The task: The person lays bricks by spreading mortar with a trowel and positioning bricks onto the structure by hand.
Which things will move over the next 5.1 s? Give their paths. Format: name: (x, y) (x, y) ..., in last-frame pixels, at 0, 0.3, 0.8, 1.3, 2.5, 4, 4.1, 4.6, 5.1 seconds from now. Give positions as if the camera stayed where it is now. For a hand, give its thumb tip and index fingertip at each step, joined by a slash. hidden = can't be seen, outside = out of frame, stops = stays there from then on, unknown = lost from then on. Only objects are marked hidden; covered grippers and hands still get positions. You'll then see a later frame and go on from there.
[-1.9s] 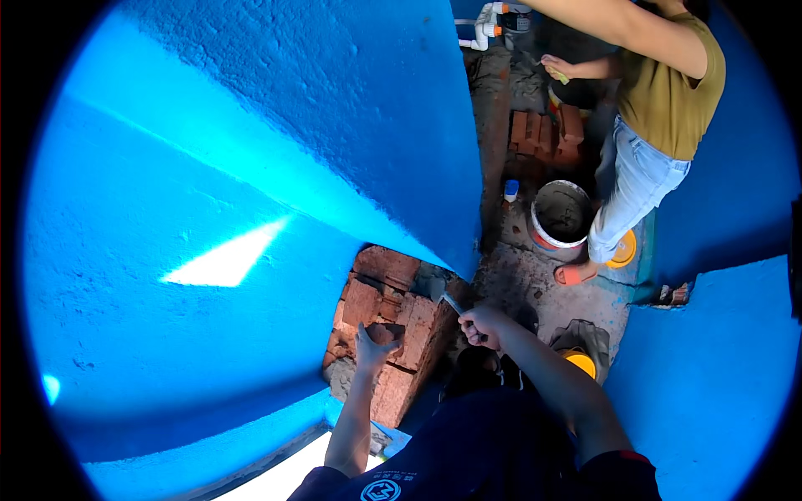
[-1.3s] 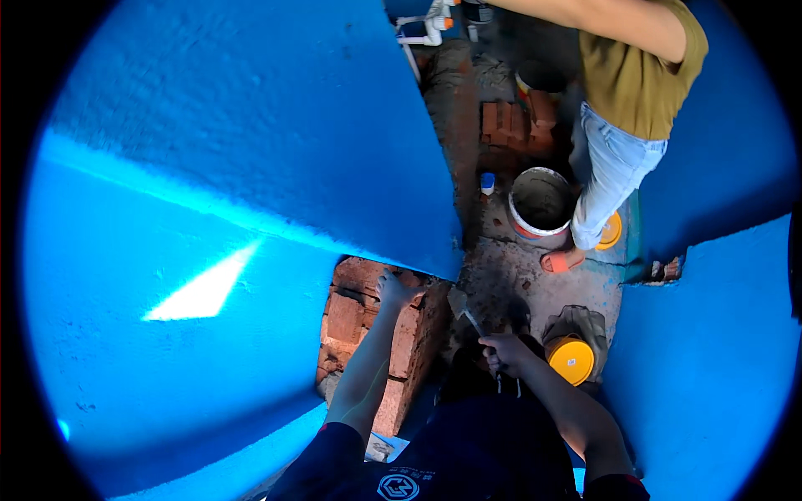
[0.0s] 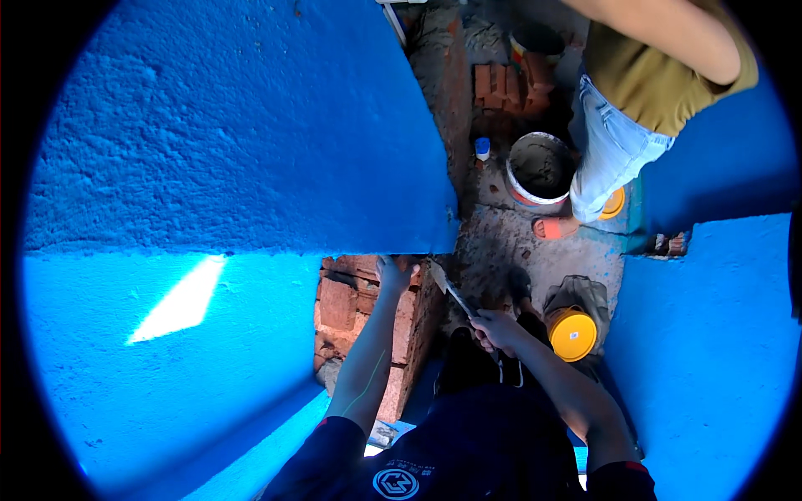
all-metal brick cleaver trowel: (447, 286) (449, 291) (455, 311) (438, 299) (434, 291) (426, 297) (433, 299) (400, 378) (472, 474)
left hand: (421, 264)/(378, 247) (421, 264)/(379, 247) (407, 261)/(371, 251) (364, 319)/(342, 317) (401, 273)/(382, 264) (369, 327)/(368, 333) (376, 336)/(377, 341) (427, 354)/(447, 359) (502, 451)/(502, 445)
right hand: (472, 320)/(471, 327) (481, 326)/(483, 334) (499, 344)/(489, 345) (498, 351)/(488, 349) (473, 328)/(480, 326) (492, 336)/(497, 332) (492, 334)/(498, 329) (459, 377)/(460, 364) (434, 407)/(440, 406)

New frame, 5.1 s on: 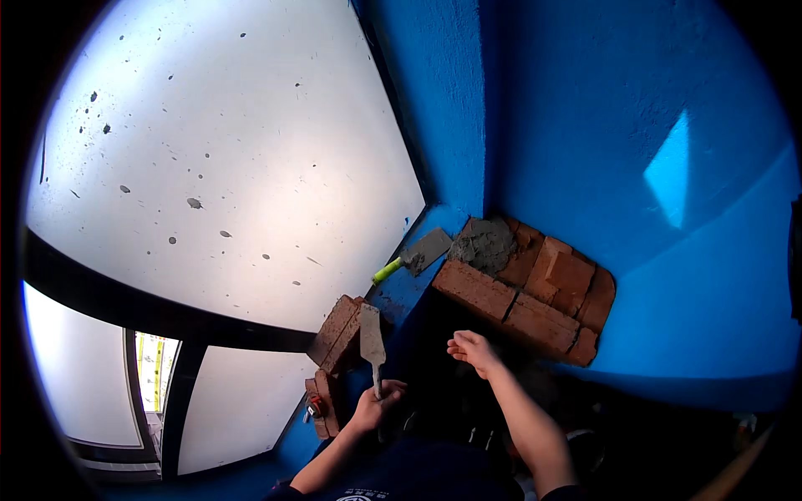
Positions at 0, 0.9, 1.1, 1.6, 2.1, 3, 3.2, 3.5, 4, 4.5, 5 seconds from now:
all-metal brick cleaver trowel: (373, 353) (393, 363) (440, 386) (461, 414) (459, 418) (454, 409) (453, 406) (444, 390) (413, 371) (429, 431) (444, 423)
green-handled rectangular trowel: (416, 257) (447, 334) (521, 422) (599, 466) (569, 459) (573, 461) (556, 446) (597, 387) (602, 437) (582, 459) (566, 464)
left hand: (400, 394)/(403, 393) (397, 398)/(399, 396) (428, 418)/(431, 415) (455, 447)/(453, 449) (467, 447)/(463, 450) (444, 439)/(442, 437) (433, 434)/(431, 431) (419, 415)/(417, 411) (402, 405)/(401, 402) (428, 459)/(426, 463) (448, 451)/(443, 455)
right hand: (456, 333)/(450, 336) (445, 377)/(445, 372) (515, 453)/(515, 450) (580, 473)/(585, 480) (569, 462)/(567, 472) (576, 474)/(571, 480) (563, 457)/(557, 466) (583, 408)/(589, 411) (579, 452)/(586, 458) (580, 470)/(588, 473) (570, 469)/(574, 474)

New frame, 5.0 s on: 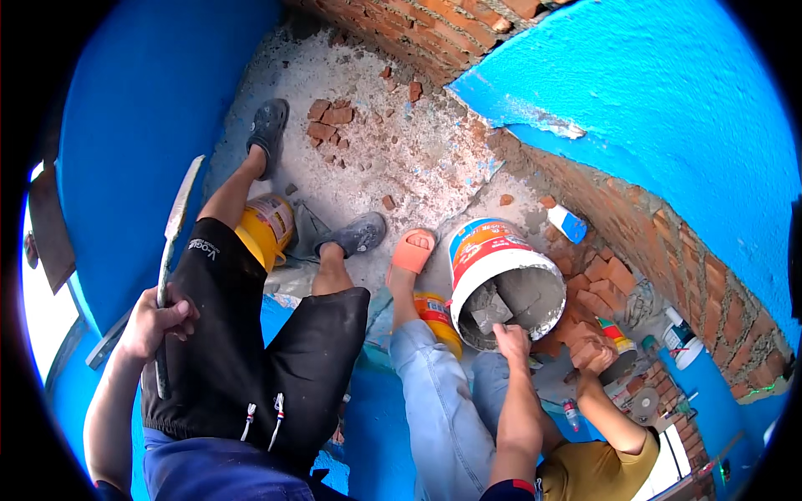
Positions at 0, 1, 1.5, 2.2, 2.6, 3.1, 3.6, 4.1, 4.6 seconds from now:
all-metal brick cleaver trowel: (174, 228) (118, 208) (78, 120) hidden hidden hidden hidden hidden hidden
green-handled rectangular trowel: (493, 313) (491, 282) hidden hidden hidden hidden hidden hidden hidden
left hand: (187, 303)/(184, 313) (119, 305)/(120, 300) (55, 223)/(60, 219) unknown
right hand: (498, 325)/(505, 333) (516, 356)/(493, 380) unknown

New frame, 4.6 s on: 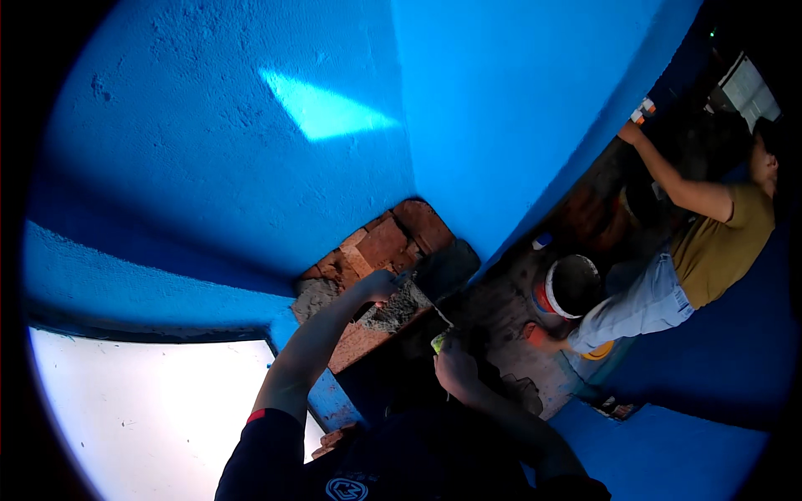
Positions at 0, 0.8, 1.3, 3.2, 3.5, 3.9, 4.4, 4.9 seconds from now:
all-metal brick cleaver trowel: (403, 278) (355, 315) (343, 327) (343, 345) (348, 401) (413, 459) (419, 460) (413, 440)
green-handled rectangular trowel: (439, 313) (405, 334) (410, 332) (463, 315) (447, 328) (415, 360) (452, 316) (486, 289)
left hand: (399, 288)/(393, 293) (341, 329)/(338, 334) (334, 345)/(337, 339) (348, 386)/(349, 377) (372, 416)/(374, 424) (440, 471)/(447, 482) (450, 472)/(456, 482) (438, 456)/(440, 468)
right hand: (436, 357)/(450, 341) (398, 380)/(411, 368) (406, 379)/(419, 367) (476, 349)/(477, 343) (482, 345)/(477, 337) (447, 352)/(445, 351) (489, 321)/(475, 314) (521, 306)/(509, 296)

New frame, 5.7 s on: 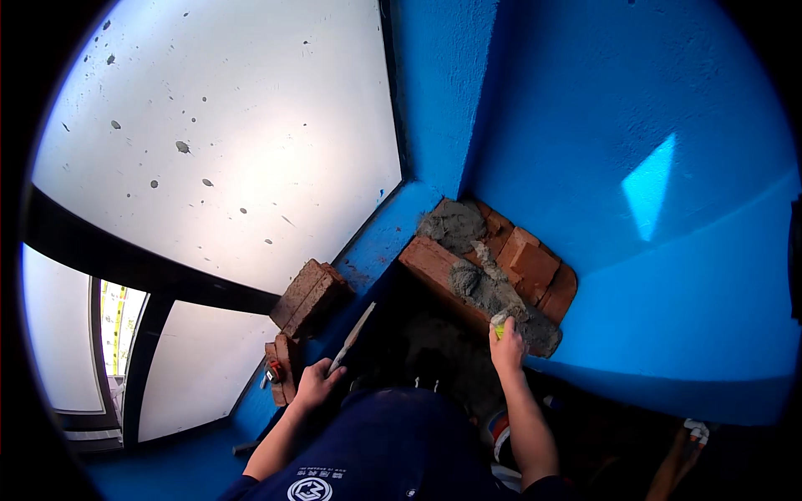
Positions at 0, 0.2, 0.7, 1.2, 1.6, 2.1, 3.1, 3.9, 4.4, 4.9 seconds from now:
all-metal brick cleaver trowel: (351, 339) (340, 337) (347, 327) (343, 311) (346, 313) (349, 309) (346, 310) (377, 348) (388, 362) (398, 376)
green-handled rectangular trowel: (504, 288) (477, 280) (466, 275) (443, 294) (414, 276) (531, 309) (443, 312) (506, 455) (518, 443) (515, 449)
left hand: (343, 370)/(332, 376) (329, 370)/(320, 375) (329, 357)/(317, 359) (324, 341)/(310, 344) (323, 341)/(309, 342) (326, 336)/(312, 336) (328, 340)/(314, 341) (353, 355)/(350, 352) (405, 379)/(395, 374) (381, 392)/(370, 386)
right hand: (492, 329)/(507, 323) (477, 325)/(488, 316) (467, 313)/(474, 307) (452, 310)/(437, 318) (410, 285)/(403, 300) (509, 345)/(525, 339) (443, 350)/(456, 337) (488, 459)/(481, 462) (508, 449)/(507, 449) (507, 460)/(507, 462)

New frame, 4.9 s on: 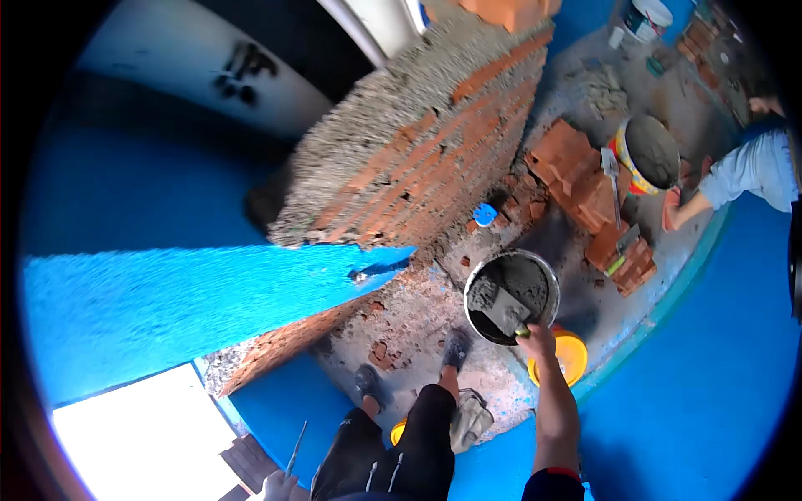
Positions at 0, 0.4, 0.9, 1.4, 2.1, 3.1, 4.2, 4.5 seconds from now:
all-metal brick cleaver trowel: (296, 451) (271, 442) (223, 407) (220, 399) (221, 399) (227, 405) (209, 395) hidden
green-handled rectangular trowel: (510, 314) (473, 363) (231, 380) (211, 371) (211, 392) (221, 402) (235, 388) (242, 374)
left hand: (289, 477)/(286, 479) (283, 462)/(287, 471) (234, 420)/(242, 424) (229, 413)/(238, 414) (232, 416)/(240, 417) (240, 425)/(247, 428) (216, 378)/(218, 374) (230, 365)/(232, 362)
right hand: (518, 336)/(527, 331) (492, 396)/(502, 388) (253, 402)/(256, 391) (232, 401)/(228, 386) (225, 424)/(237, 413) (231, 427)/(240, 412) (243, 418)/(255, 405) (245, 405)/(265, 391)

